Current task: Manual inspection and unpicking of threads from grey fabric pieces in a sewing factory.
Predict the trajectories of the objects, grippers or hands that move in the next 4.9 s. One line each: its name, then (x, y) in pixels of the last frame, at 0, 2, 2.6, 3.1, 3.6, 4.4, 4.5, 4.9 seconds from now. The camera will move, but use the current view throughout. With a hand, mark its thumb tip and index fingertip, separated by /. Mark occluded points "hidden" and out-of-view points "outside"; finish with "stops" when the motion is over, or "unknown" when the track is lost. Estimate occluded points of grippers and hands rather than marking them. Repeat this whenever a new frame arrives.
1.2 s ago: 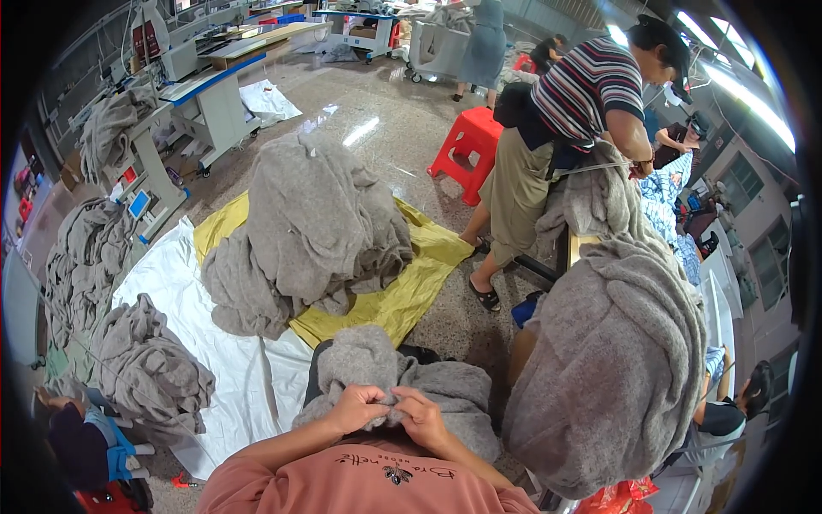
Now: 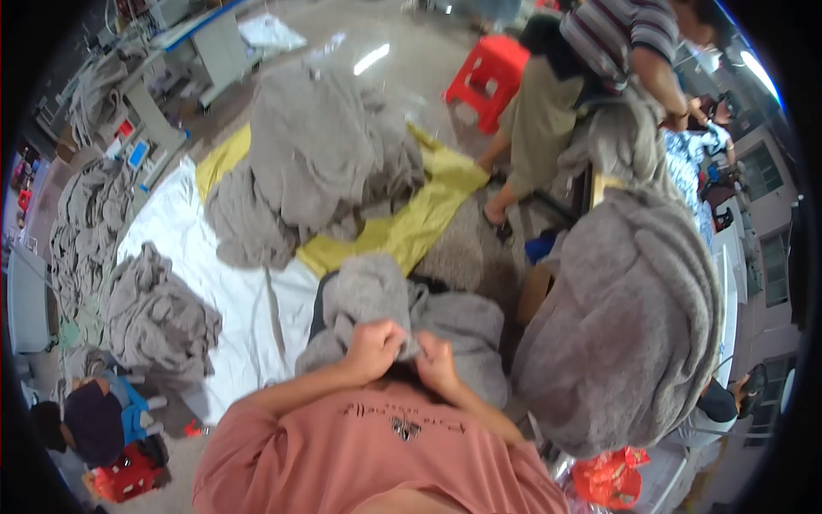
grey knit sweater: (401, 328) (209, 140) hidden hidden hidden hidden hidden hidden
grey knit sweater: (623, 321) (623, 321) (623, 321) (540, 290) (437, 254) (500, 279) (507, 289) (535, 279)
left hand: (401, 335)/(398, 338) (196, 62)/(196, 61) (658, 345)/(695, 336) unknown
right hand: (420, 354)/(411, 340) (411, 380)/(410, 363) (408, 376)/(414, 368) (486, 352)/(489, 338) (604, 353)/(610, 330) (624, 328)/(629, 324) (628, 327)/(630, 322) (620, 336)/(626, 330)

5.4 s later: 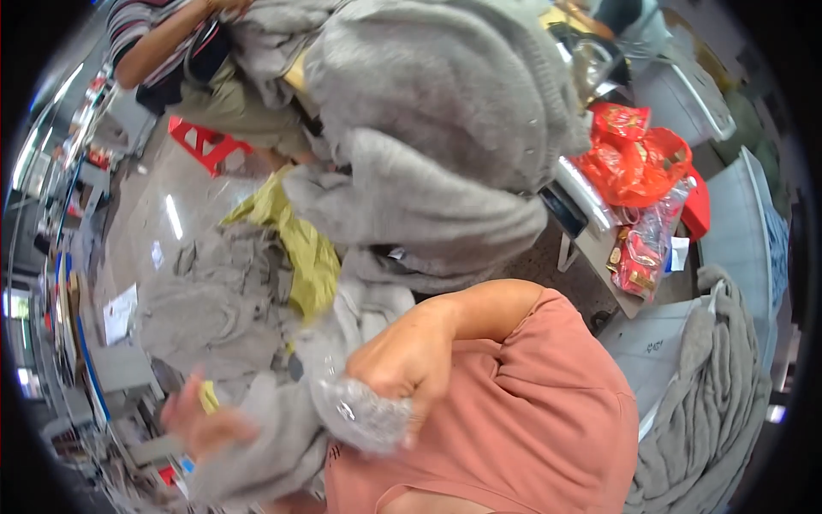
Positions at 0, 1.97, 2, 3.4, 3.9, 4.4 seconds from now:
grey knit sweater: (366, 302) (382, 328) stops
left hand: (260, 400)/(239, 391) (343, 389)/(337, 388) (346, 388)/(334, 387) (345, 350)/(347, 348) (343, 349)/(345, 342) (316, 352)/(314, 341)
right hand: (420, 448)/(407, 406) (418, 281)/(421, 280) (416, 273)/(415, 269) (338, 338)/(340, 337) (343, 333)/(341, 331) (412, 315)/(402, 310)

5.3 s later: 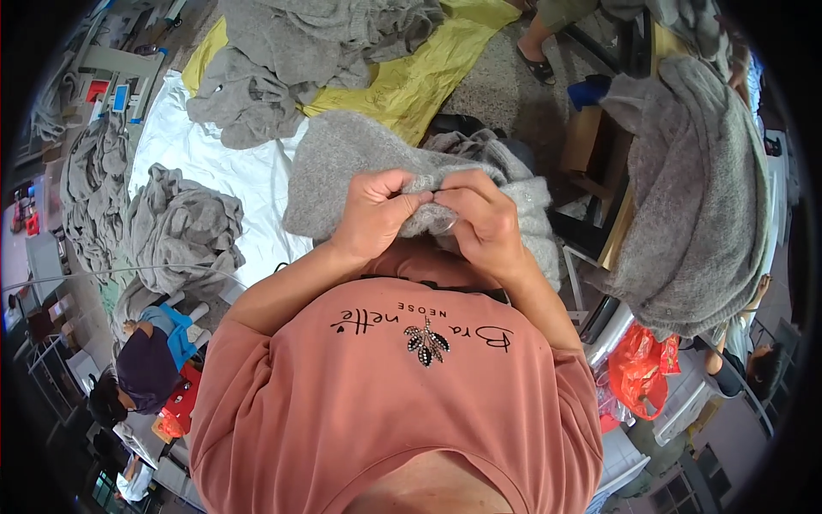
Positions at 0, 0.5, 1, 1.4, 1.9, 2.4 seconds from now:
left hand: (427, 195)/(429, 195) (406, 194)/(413, 188) (421, 201)/(416, 199) (413, 205)/(410, 205) (412, 203)/(402, 203) (369, 166)/(372, 166)
right hand: (457, 210)/(444, 198) (437, 207)/(431, 194) (476, 184)/(472, 170) (422, 203)/(420, 187) (413, 206)/(419, 200) (464, 192)/(464, 179)

